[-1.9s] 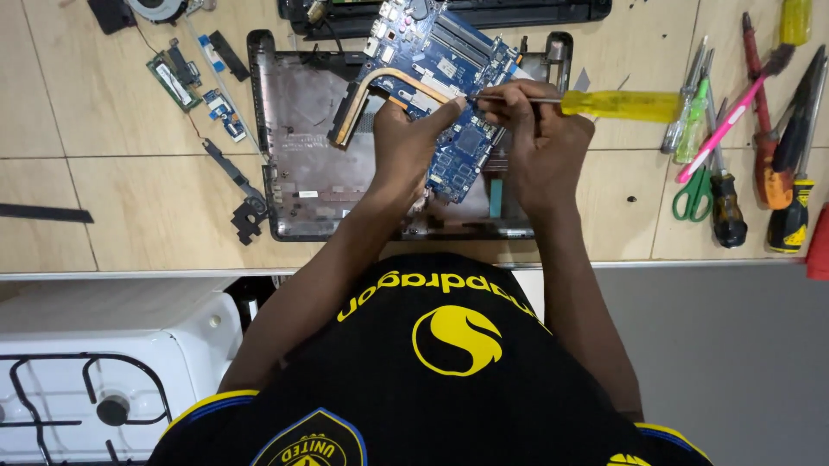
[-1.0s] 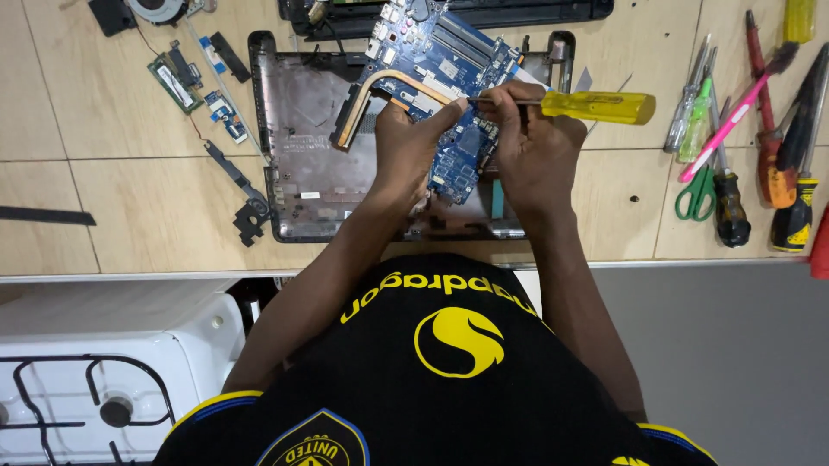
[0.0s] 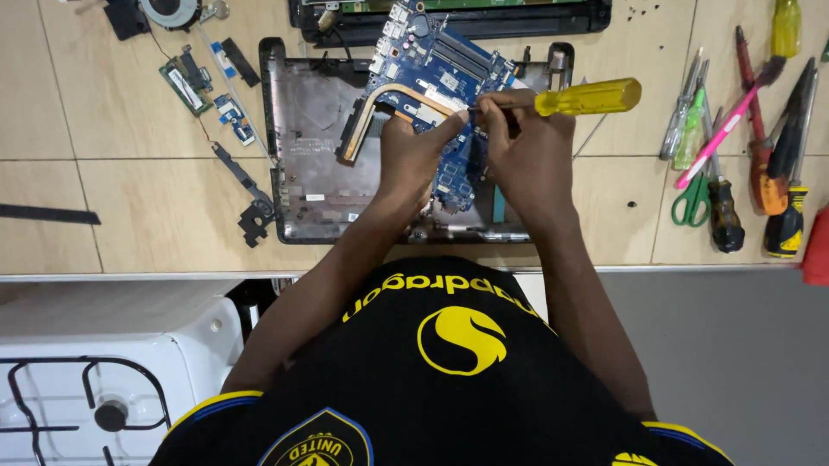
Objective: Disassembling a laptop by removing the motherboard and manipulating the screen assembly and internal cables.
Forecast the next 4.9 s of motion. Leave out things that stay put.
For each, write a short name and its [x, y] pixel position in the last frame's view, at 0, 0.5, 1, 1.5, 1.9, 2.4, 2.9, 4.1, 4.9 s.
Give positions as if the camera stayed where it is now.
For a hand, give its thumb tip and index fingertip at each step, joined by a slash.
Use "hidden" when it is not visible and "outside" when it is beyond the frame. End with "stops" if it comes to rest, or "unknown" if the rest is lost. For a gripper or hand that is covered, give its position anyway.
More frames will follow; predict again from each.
yellow-handled screwdriver: [565, 101] [545, 120] [570, 101] [576, 116] [531, 128] [583, 112] [577, 98] [584, 48] [583, 42]
left hand: [464, 122]/[413, 114] [465, 120]/[420, 124] [466, 117]/[419, 140] [474, 114]/[440, 138] [461, 116]/[412, 137] [465, 110]/[417, 138] [470, 114]/[435, 137] [458, 93]/[406, 136] [397, 89]/[349, 57]
right hand: [485, 106]/[481, 101] [466, 120]/[478, 122] [478, 112]/[481, 111] [480, 105]/[492, 116] [465, 114]/[472, 113] [489, 103]/[477, 105] [483, 111]/[481, 110] [547, 88]/[513, 94] [528, 94]/[535, 122]

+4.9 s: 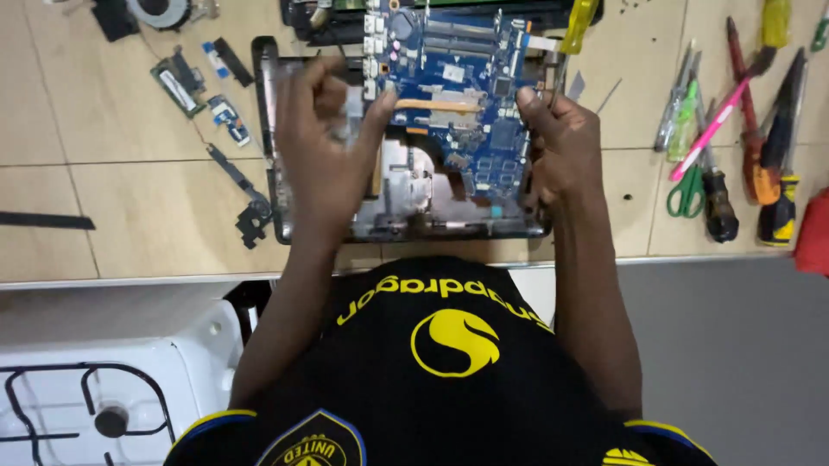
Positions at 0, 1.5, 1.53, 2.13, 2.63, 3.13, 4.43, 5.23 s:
blue laptop motherboard with copper heat pipe: [449, 96] [438, 135] [437, 136] [432, 119] [443, 111] [455, 99] [481, 102] [448, 100]
yellow-handled screwdriver: [574, 39] [604, 38] [604, 39] [552, 68] [577, 62] [592, 54] [605, 58] [584, 60]
left hand: [389, 91]/[340, 59] [471, 74]/[483, 59] [470, 74]/[483, 60] [467, 54]/[482, 31] [364, 23]/outside [388, 106]/[380, 74] [385, 89]/[405, 72] [374, 118]/[361, 79]
right hand: [521, 92]/[528, 119] [532, 72]/[528, 71] [532, 73]/[529, 72] [498, 118]/[500, 134] [514, 114]/[514, 121] [533, 101]/[533, 106] [550, 105]/[548, 113] [522, 119]/[531, 128]

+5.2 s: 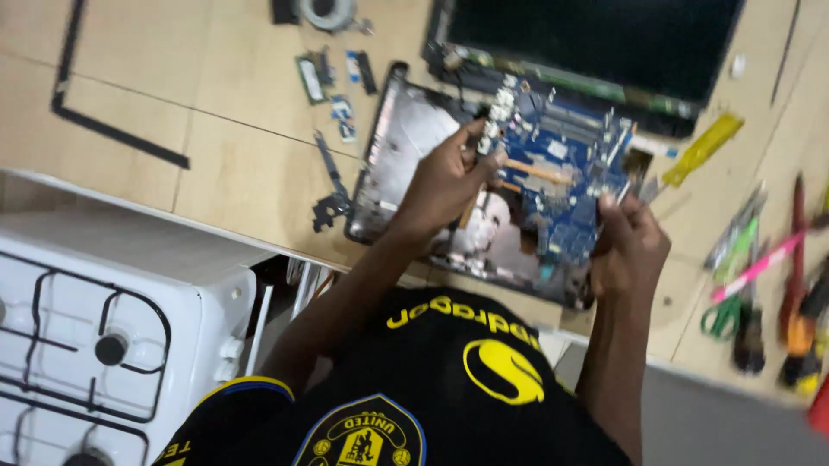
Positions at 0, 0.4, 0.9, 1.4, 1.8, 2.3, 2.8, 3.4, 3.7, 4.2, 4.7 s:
blue laptop motherboard with copper heat pipe: [554, 166] [404, 124] [211, 74] [214, 92] [218, 93] [303, 55] [227, 57] [193, 59] [211, 29] [305, 27] [487, 163]
yellow-handled screwdriver: [681, 171] [513, 25] outside [207, 0] outside [401, 17] outside [344, 193] [321, 195] [488, 117] [601, 188]
left hand: [495, 161]/[490, 126] [327, 182]/[309, 154] [181, 146]/[154, 141] [198, 148]/[211, 180] [198, 158]/[150, 136] [253, 107]/[198, 73] [189, 115]/[151, 102] [162, 119]/[144, 112] [162, 99]/[147, 81] [231, 89]/[188, 35] [435, 177]/[425, 134]
right hand: [609, 201]/[613, 211] [431, 113]/[446, 87] [216, 24]/[238, 40] [238, 38]/[242, 52] [257, 38]/[258, 37] [361, 44]/[371, 42] [267, 23]/[277, 26] [349, 170]/[331, 162] [326, 165]/[320, 167] [454, 111]/[443, 119] [546, 203]/[558, 196]

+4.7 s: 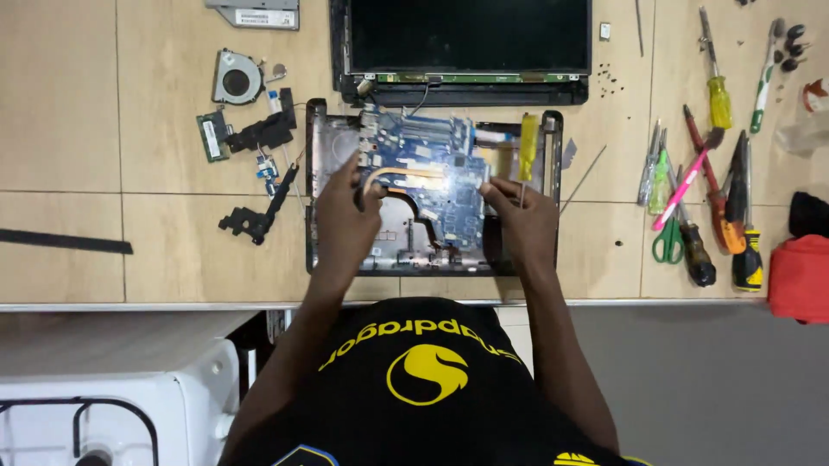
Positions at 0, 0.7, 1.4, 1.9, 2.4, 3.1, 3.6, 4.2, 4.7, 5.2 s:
blue laptop motherboard with copper heat pipe: [425, 168] [436, 185] [437, 197] stops
yellow-handled screwdriver: [527, 162] [534, 174] [523, 175] [520, 181] stops
black laptop LCD panel: [469, 28] [469, 28] [469, 28] [473, 10] [478, 1] [428, 18] outside [499, 25] [501, 28] [531, 7]
left hand: [374, 190]/[355, 154] [392, 201]/[364, 170] [440, 141]/[426, 113] [388, 25]/outside [367, 8]/[354, 0] [282, 59]/[272, 40] outside [426, 134]/[413, 124] [399, 109]/[414, 120] [371, 72]/[378, 55]
right hand: [480, 186]/[490, 178] [498, 190]/[510, 199] [516, 197]/[531, 189] [567, 12]/[605, 15] [584, 14]/[592, 32] unknown

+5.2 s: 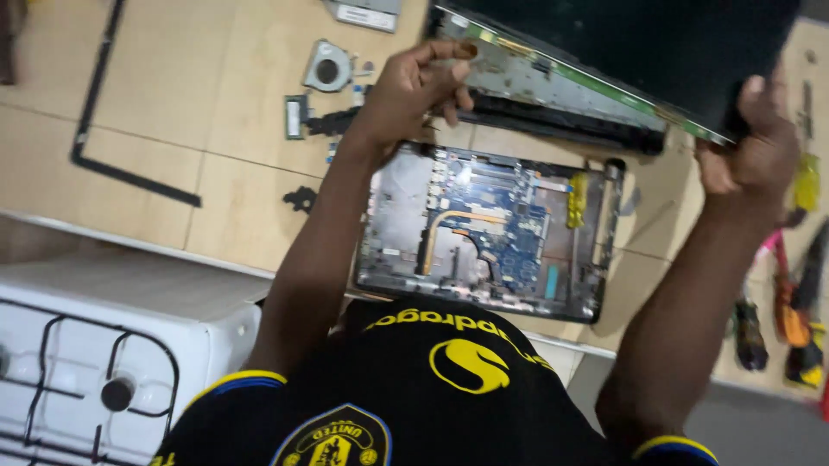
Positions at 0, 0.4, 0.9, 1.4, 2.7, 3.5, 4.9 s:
blue laptop motherboard with copper heat pipe: [487, 215] [487, 215] [487, 215] [487, 215] [487, 215] [487, 215] [468, 204]
black laptop LCD panel: [635, 39] outside [174, 50] [176, 61] [162, 76] [151, 85] [151, 85]
left hand: [466, 75]/[473, 60] [215, 98]/[228, 65] [157, 192]/[145, 165] [147, 171]/[124, 166] [148, 171]/[132, 212] [192, 172]/[173, 168] [407, 222]/[387, 188]
right hand: [747, 82]/[763, 34] outside outside outside outside [321, 23]/[324, 1] [501, 254]/[538, 225]

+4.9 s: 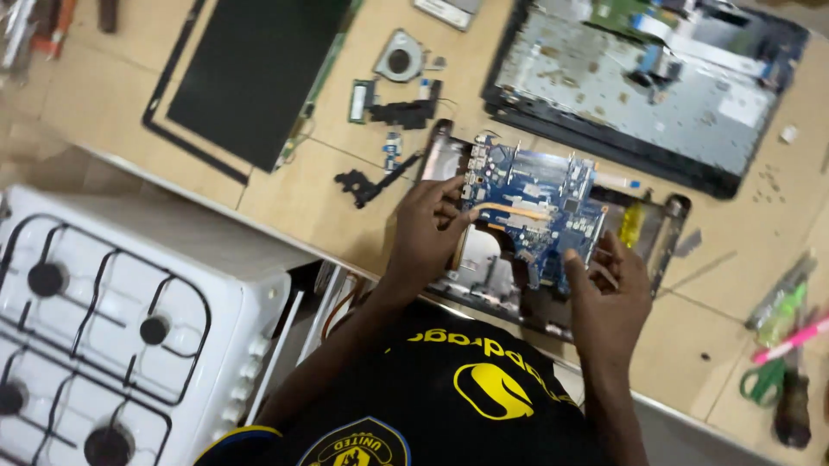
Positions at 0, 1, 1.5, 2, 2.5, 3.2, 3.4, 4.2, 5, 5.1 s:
blue laptop motherboard with copper heat pipe: [528, 207] [246, 75] [256, 75] [246, 80] stops
silver optical drive with yellow label: [448, 9] [448, 9] [448, 9] outside outside outside stops
small laptop cooling fan: [400, 57] [400, 57] [400, 57] [400, 57] [400, 57] [394, 50] [391, 54] [330, 44] stops
green RAM stick: [361, 101] [361, 101] [361, 101] [361, 101] hidden hidden hidden [350, 98] [329, 102] [324, 100]
left hand: [474, 212]/[459, 175] [222, 116]/[215, 140] [254, 104]/[210, 107] outside outside [366, 51]/[359, 17] [386, 68]/[380, 29] [350, 131]/[325, 100] [342, 120]/[311, 104] [328, 115]/[308, 100]
right hand: [564, 260]/[606, 239] [264, 40]/[280, 35] [292, 70]/[300, 33] outside outside [387, 73]/[386, 11] [378, 65]/[375, 26] [350, 106]/[361, 83] [345, 83]/[352, 83] [343, 79]/[340, 90]

